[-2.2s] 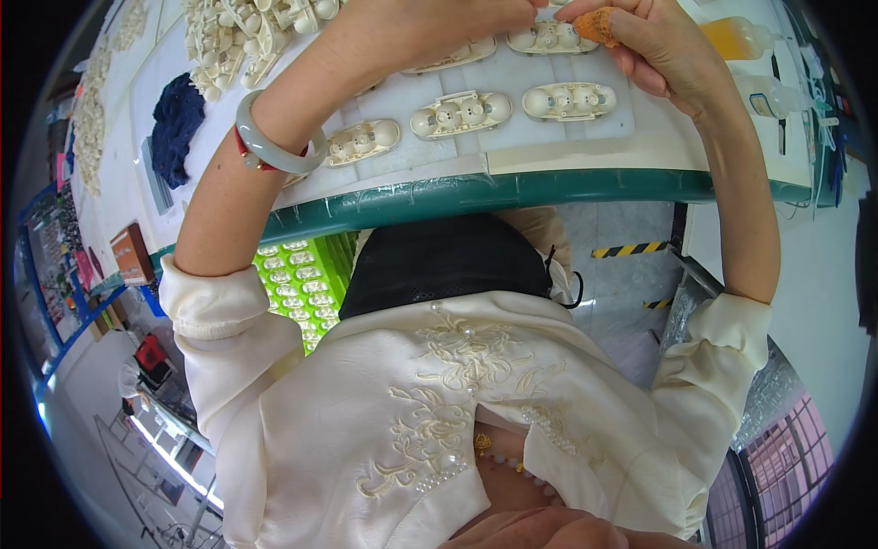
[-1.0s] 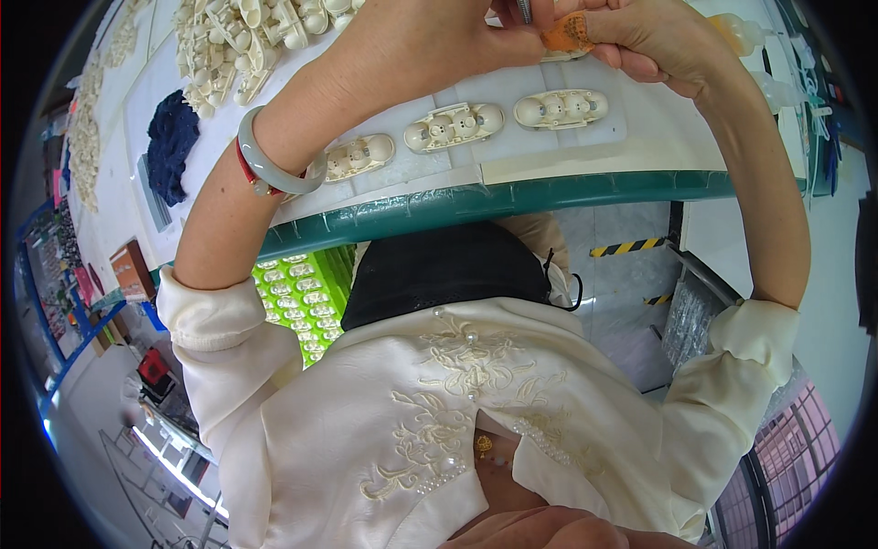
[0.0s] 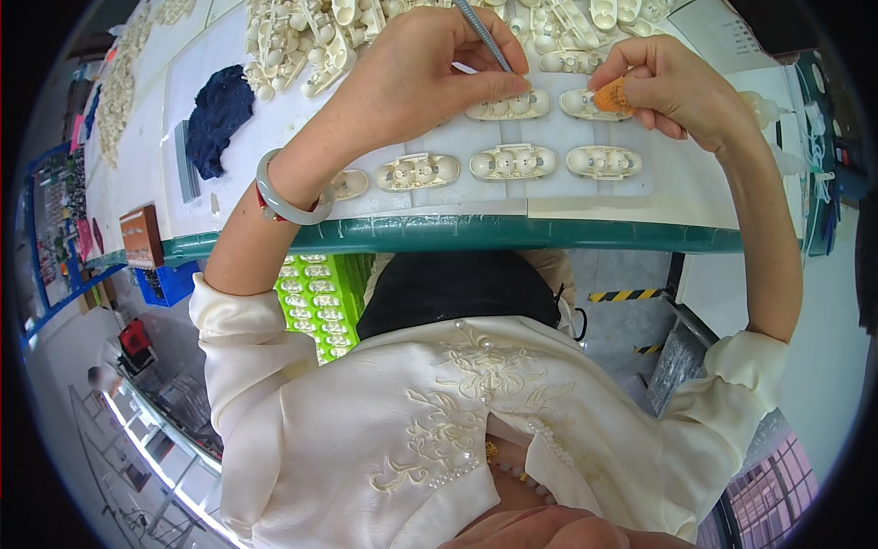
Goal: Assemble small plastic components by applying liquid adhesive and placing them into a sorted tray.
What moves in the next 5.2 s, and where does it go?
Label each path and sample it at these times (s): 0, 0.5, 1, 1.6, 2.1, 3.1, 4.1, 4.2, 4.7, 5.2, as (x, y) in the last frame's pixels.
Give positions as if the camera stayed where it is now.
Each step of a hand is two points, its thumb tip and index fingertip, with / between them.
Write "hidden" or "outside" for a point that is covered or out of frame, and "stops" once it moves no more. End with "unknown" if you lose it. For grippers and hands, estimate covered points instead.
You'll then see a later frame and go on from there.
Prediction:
thin silver rod of stacked magnets: (480, 30) (497, 33) (482, 38) (461, 46) (471, 57) (384, 68) (385, 58) (381, 59) (344, 70) (362, 64)
left hand: (518, 88)/(511, 76) (512, 96)/(512, 88) (475, 39)/(467, 28) (486, 72)/(479, 67) (489, 83)/(483, 60) (419, 92)/(413, 76) (417, 108)/(419, 94) (412, 102)/(412, 89) (385, 102)/(378, 97) (391, 110)/(388, 103)
right hand: (615, 95)/(600, 92) (617, 85)/(588, 70) (538, 94)/(531, 96) (551, 92)/(537, 92) (558, 81)/(533, 78) (532, 80)/(506, 81) (456, 98)/(452, 102) (450, 97)/(452, 105) (444, 94)/(457, 102) (448, 91)/(443, 95)

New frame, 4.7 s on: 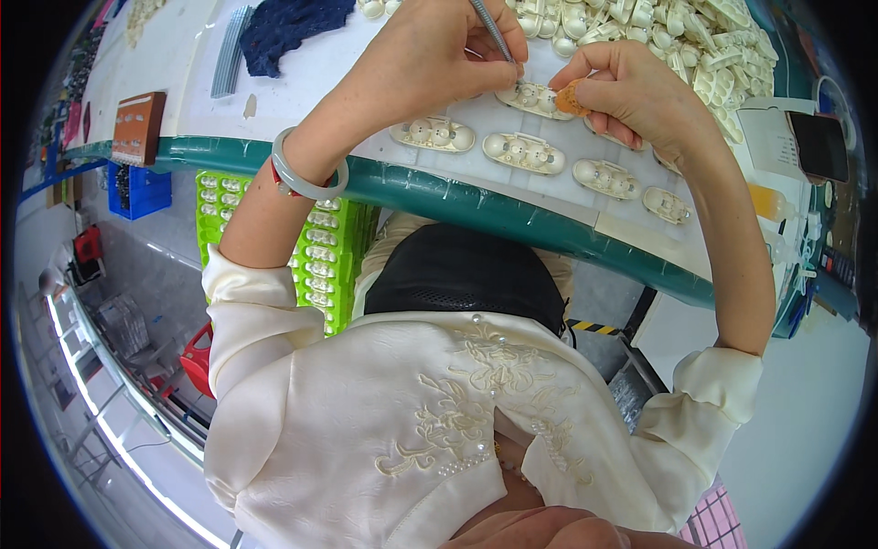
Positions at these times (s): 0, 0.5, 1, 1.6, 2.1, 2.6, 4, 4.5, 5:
thin silver rod of stacked magnets: (490, 26) (513, 31) (500, 30) (429, 27) (429, 16) (427, 17) (394, 30) (402, 28) (392, 38)
left hand: (516, 76)/(510, 68) (520, 85)/(522, 78) (520, 76)/(514, 62) (470, 68)/(463, 52) (453, 70)/(454, 57) (445, 80)/(446, 66) (420, 57)/(413, 48) (417, 59)/(407, 49) (420, 65)/(408, 51)
right hand: (567, 95)/(571, 106) (573, 94)/(560, 94) (542, 82)/(542, 94) (555, 82)/(546, 84) (563, 88)/(551, 86) (509, 69)/(485, 61) (483, 69)/(481, 74) (484, 64)/(483, 70) (458, 59)/(450, 65)

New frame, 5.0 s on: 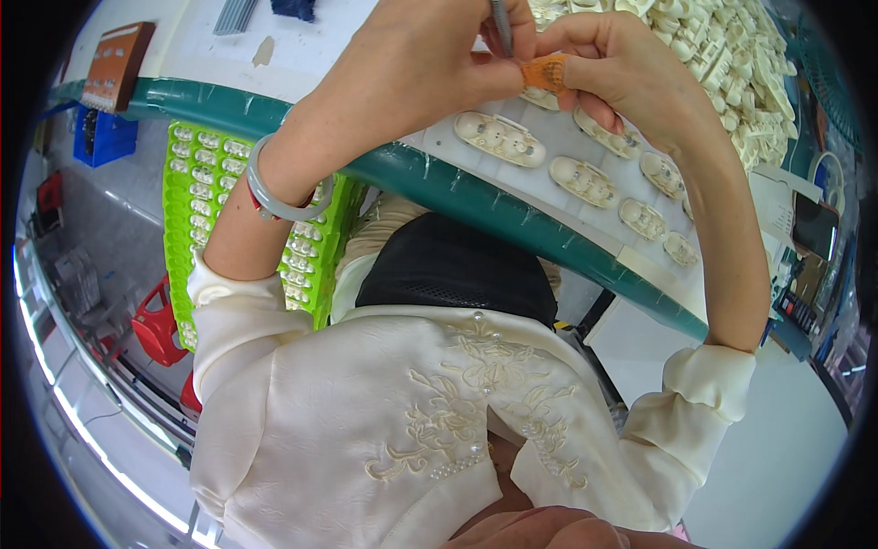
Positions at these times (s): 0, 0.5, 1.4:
thin silver rod of stacked magnets: (501, 22) (496, 25) outside
left hand: (523, 64)/(515, 44) (519, 72)/(516, 50) (515, 83)/(510, 30)
right hand: (547, 66)/(529, 65) (539, 63)/(527, 70) (668, 98)/(644, 78)

